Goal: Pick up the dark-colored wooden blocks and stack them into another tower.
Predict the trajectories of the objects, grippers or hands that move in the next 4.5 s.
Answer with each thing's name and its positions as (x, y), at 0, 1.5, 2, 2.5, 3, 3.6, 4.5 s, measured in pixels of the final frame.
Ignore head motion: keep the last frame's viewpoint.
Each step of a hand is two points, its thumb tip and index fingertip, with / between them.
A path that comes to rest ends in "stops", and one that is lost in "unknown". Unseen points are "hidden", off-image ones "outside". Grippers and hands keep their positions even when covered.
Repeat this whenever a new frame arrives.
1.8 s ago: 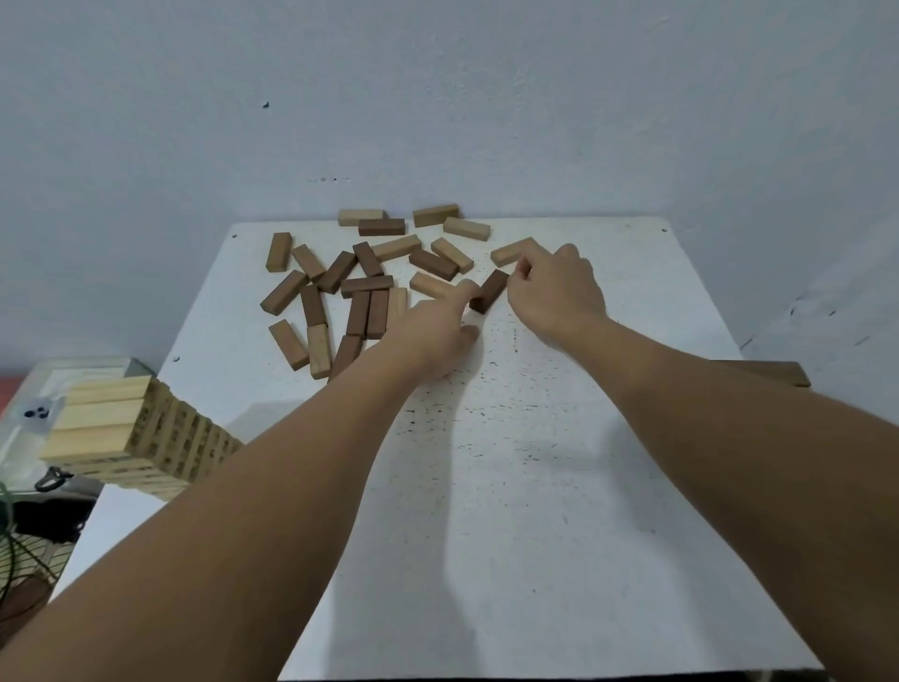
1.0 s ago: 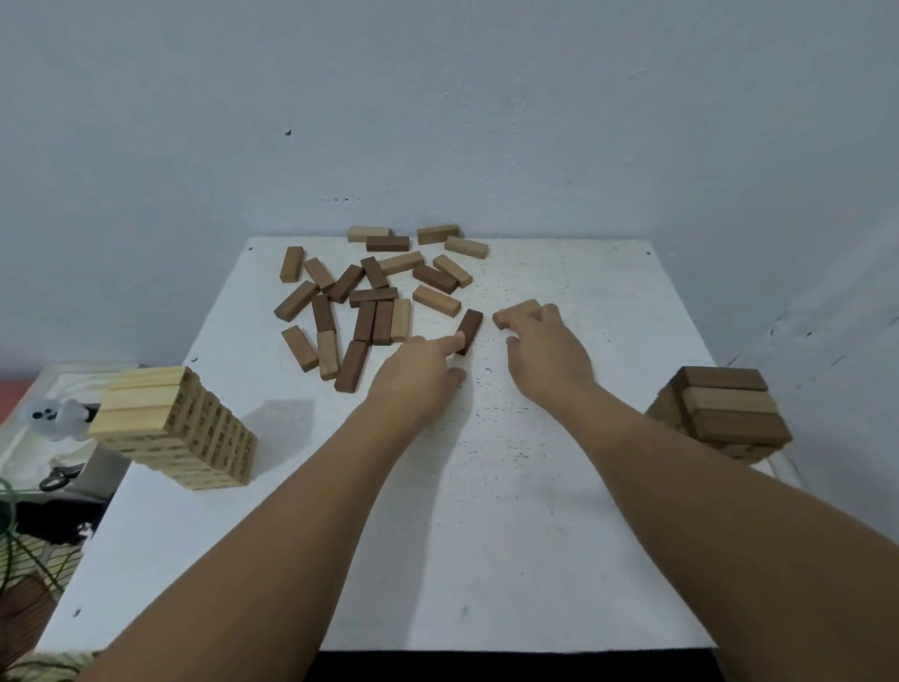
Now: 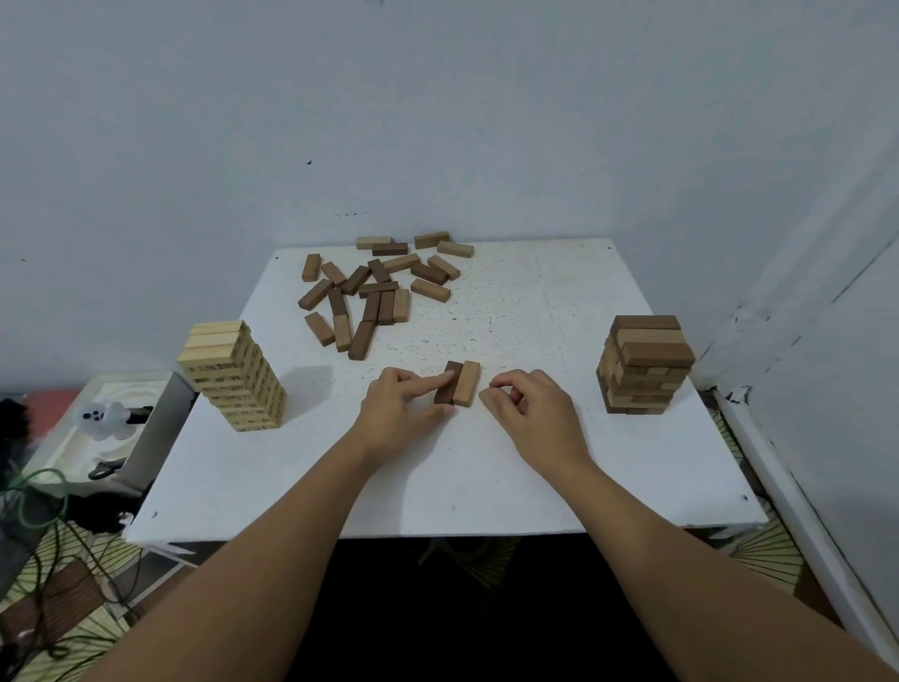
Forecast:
dark reddish-brown wooden block: (448, 382) (448, 385) (447, 394) (440, 375) (528, 315) (644, 325) (638, 333)
light brown wooden block: (466, 382) (466, 387) (464, 396) (457, 378) (550, 316) (664, 328) (662, 334)
tan wooden block: hidden (483, 389) (481, 397) (476, 377) (573, 316) (689, 329) (682, 333)
left hand: (455, 403)/(452, 372) (452, 414)/(458, 360) (463, 423)/(463, 371) (458, 410)/(455, 352) (551, 350)/(542, 290) (677, 359)/(655, 303) (639, 375)/(624, 318)
right hand: (491, 390)/(490, 386) (476, 408)/(476, 358) (472, 417)/(471, 365) (466, 407)/(459, 347) (566, 348)/(552, 283) (690, 358)/(659, 295) (684, 367)/(661, 306)

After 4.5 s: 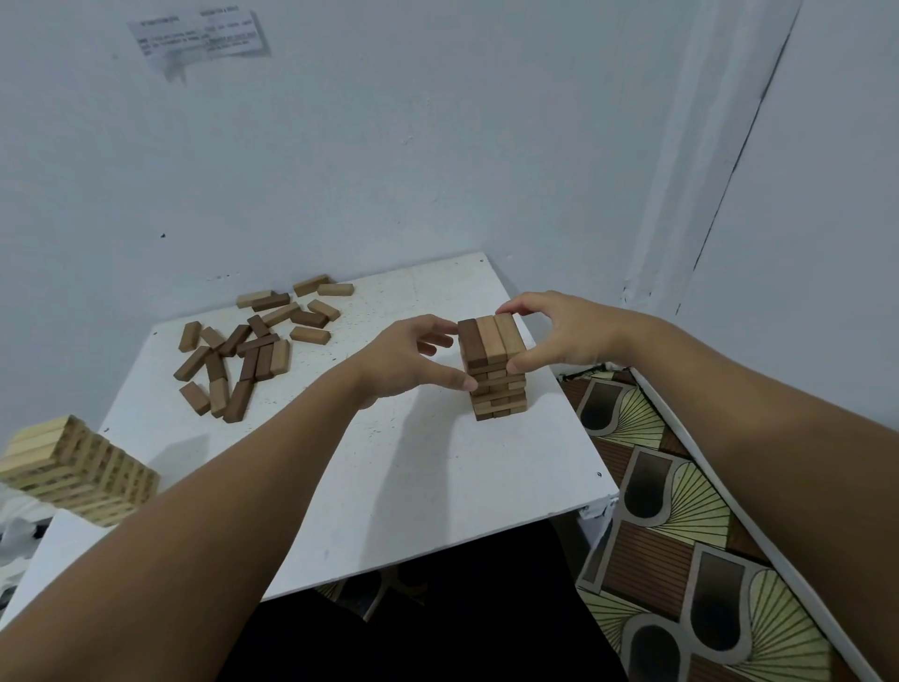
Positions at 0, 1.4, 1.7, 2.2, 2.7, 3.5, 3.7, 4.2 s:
dark brown wooden block: (264, 361) (264, 361) (264, 361) (264, 361) (267, 355) (281, 365) (285, 368) (302, 418)
tan wooden block: (279, 356) (279, 356) (279, 356) (279, 356) (284, 353) (298, 366) (303, 370) (320, 420)
medium brown wooden block: (310, 335) (310, 335) (310, 335) (310, 335) (306, 335) (317, 362) (321, 368) (339, 419)
left hand: (474, 384)/(464, 331) (458, 378)/(440, 316) (334, 352)/(327, 343) (290, 399)/(273, 373) (286, 385)/(278, 364) (289, 381)/(290, 370) (289, 384)/(293, 376) (303, 446)/(309, 431)
right hand: (509, 368)/(495, 313) (491, 315)/(496, 282) (422, 290)/(419, 271) (343, 400)/(336, 363) (320, 367)/(305, 332) (322, 374)/(309, 361) (323, 380)/(310, 367) (337, 438)/(326, 423)

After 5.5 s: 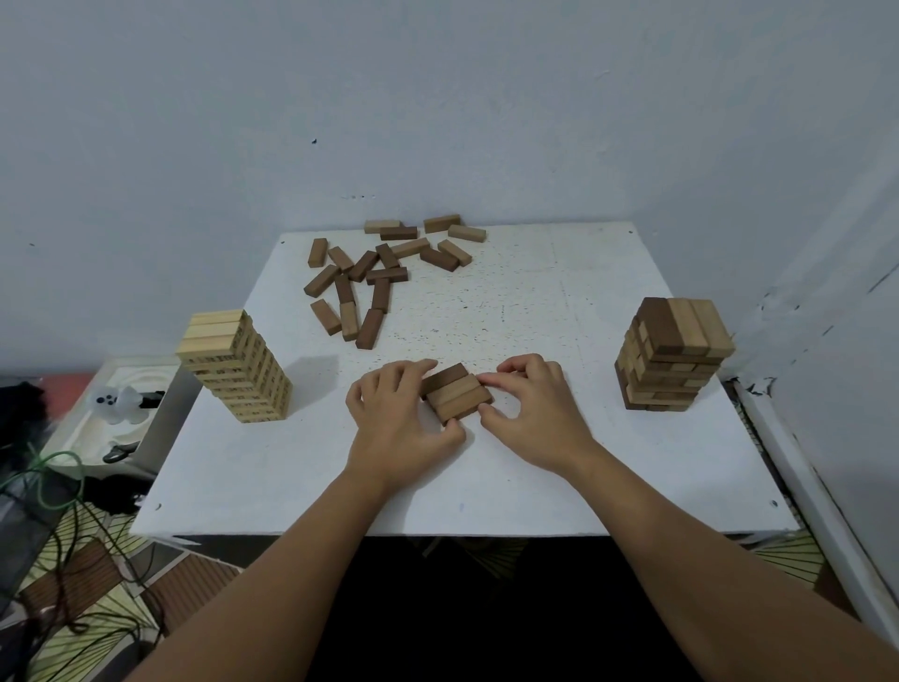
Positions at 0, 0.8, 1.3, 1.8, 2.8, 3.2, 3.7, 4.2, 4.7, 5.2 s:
dark brown wooden block: (444, 378) (447, 376) (448, 377) (447, 379) (609, 275) (667, 289) (667, 294) (665, 294) (663, 294) (674, 296)
tan wooden block: (454, 391) (451, 390) (451, 393) (451, 393) (611, 293) (669, 305) (670, 310) (668, 310) (666, 310) (678, 312)
medium brown wooden block: (464, 404) (457, 405) (455, 408) (456, 408) (615, 312) (672, 324) (671, 327) (669, 327) (667, 326) (682, 330)
left hand: (455, 418)/(439, 364) (447, 424)/(430, 373) (444, 427)/(434, 373) (448, 427)/(438, 374) (610, 331)/(606, 269) (673, 337)/(668, 281) (678, 339)/(672, 285) (666, 345)/(652, 289) (667, 344)/(652, 290) (478, 309)/(469, 294)
right hand: (482, 403)/(477, 374) (479, 412)/(485, 398) (475, 413)/(478, 380) (472, 412)/(464, 356) (652, 324)/(638, 259) (716, 337)/(707, 272) (719, 342)/(704, 282) (722, 343)/(710, 283) (722, 344)/(708, 282) (622, 249)/(608, 229)

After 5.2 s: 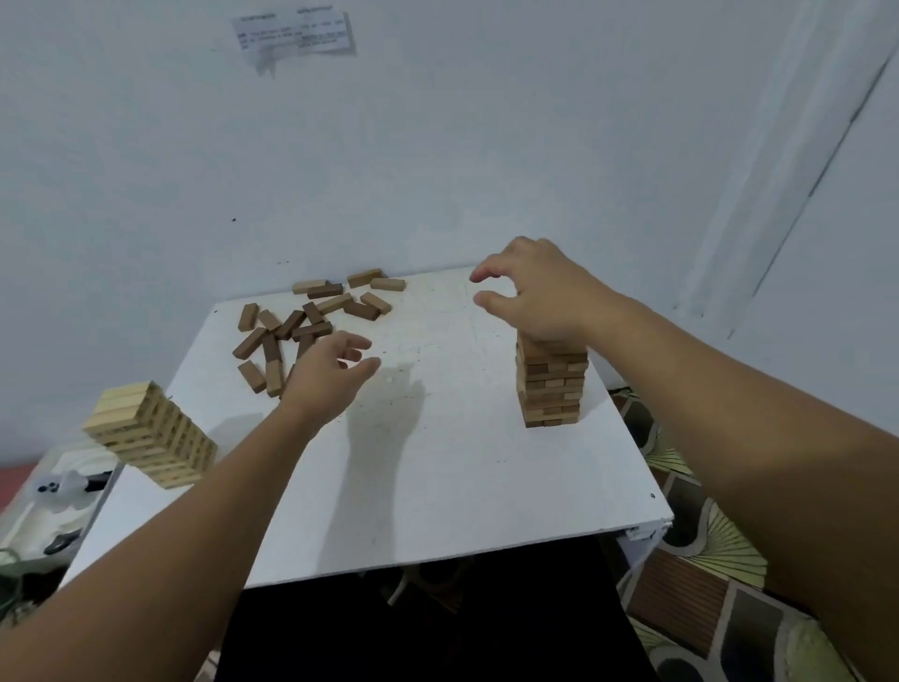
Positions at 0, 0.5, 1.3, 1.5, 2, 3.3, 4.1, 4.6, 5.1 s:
tan wooden block: (274, 378) (274, 378) (284, 378) (287, 378) (287, 381) (312, 382) (371, 429) stops
dark brown wooden block: (292, 383) (292, 383) (299, 382) (300, 381) (301, 382) (320, 394) (380, 441) stops
dark brown wooden block: (305, 346) (305, 346) (307, 350) (321, 349) (339, 358) (331, 407) (384, 458) stops
left hand: (376, 355)/(370, 342) (298, 410)/(280, 379) (293, 398)/(295, 389) (293, 399)/(295, 380) (296, 398)/(298, 383) (318, 416)/(317, 394) (360, 484)/(365, 413) (364, 479)/(348, 434) (365, 475)/(345, 421)
right hand: (476, 291)/(470, 274) (352, 403)/(344, 376) (324, 369)/(308, 350) (334, 370)/(324, 340) (335, 355)/(338, 348) (336, 385)/(333, 381) (397, 461)/(398, 416) (398, 463)/(402, 427) (398, 462)/(404, 418)

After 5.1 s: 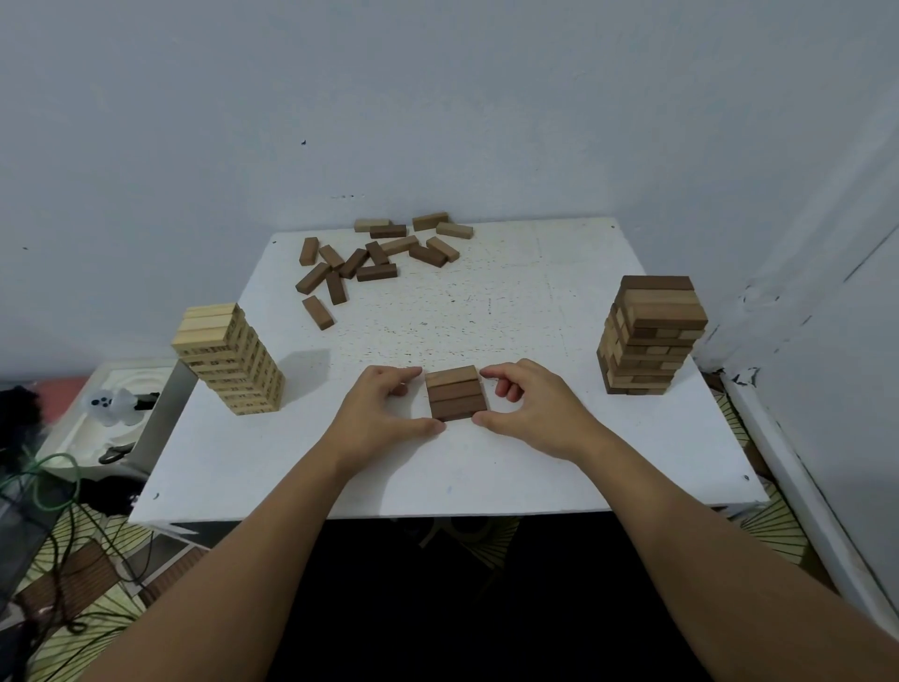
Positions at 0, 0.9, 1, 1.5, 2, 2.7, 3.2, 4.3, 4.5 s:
tan wooden block: (452, 377) (455, 379) (454, 380) (467, 381) (471, 396) (473, 405) (472, 407) (619, 274) (672, 280)
dark brown wooden block: (455, 391) (456, 393) (455, 396) (457, 395) (455, 405) (455, 408) (453, 409) (598, 276) (653, 279)
dark brown wooden block: (458, 408) (457, 408) (456, 412) (449, 412) (436, 408) (435, 411) (435, 408) (557, 273) (607, 277)
left hand: (442, 422)/(421, 366) (443, 423)/(429, 370) (442, 421)/(421, 361) (463, 436)/(433, 380) (462, 436)/(430, 370) (455, 436)/(444, 380) (457, 440)/(444, 383) (597, 314)/(585, 243) (653, 315)/(643, 248)
right hand: (476, 413)/(482, 369) (472, 417)/(473, 363) (467, 424)/(474, 374) (482, 388)/(476, 374) (476, 407)/(479, 381) (482, 436)/(473, 371) (466, 433)/(456, 377) (616, 310)/(601, 238) (671, 314)/(656, 244)

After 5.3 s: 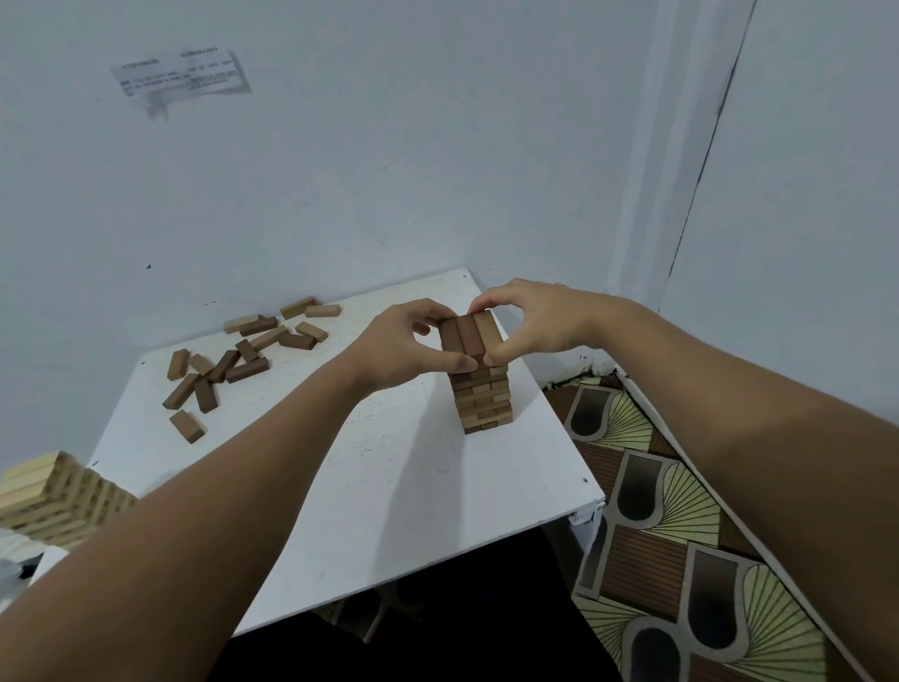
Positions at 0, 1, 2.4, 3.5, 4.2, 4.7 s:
light brown wooden block: (187, 426) (187, 426) (183, 424) hidden (291, 490) (294, 491)
dark brown wooden block: (205, 395) (205, 395) (205, 395) (233, 400) (314, 469) (317, 473)
dark brown wooden block: (247, 370) (247, 370) (247, 370) (259, 396) (328, 488) (332, 487)
left hand: (471, 359)/(459, 320) (455, 371)/(444, 323) (257, 438)/(221, 417) (231, 427)/(242, 420) (303, 520)/(306, 479) (289, 507)/(286, 475)
right hand: (485, 357)/(467, 310) (490, 365)/(474, 309) (308, 436)/(294, 409) (270, 404)/(243, 391) (335, 495)/(322, 470) (333, 496)/(330, 448)

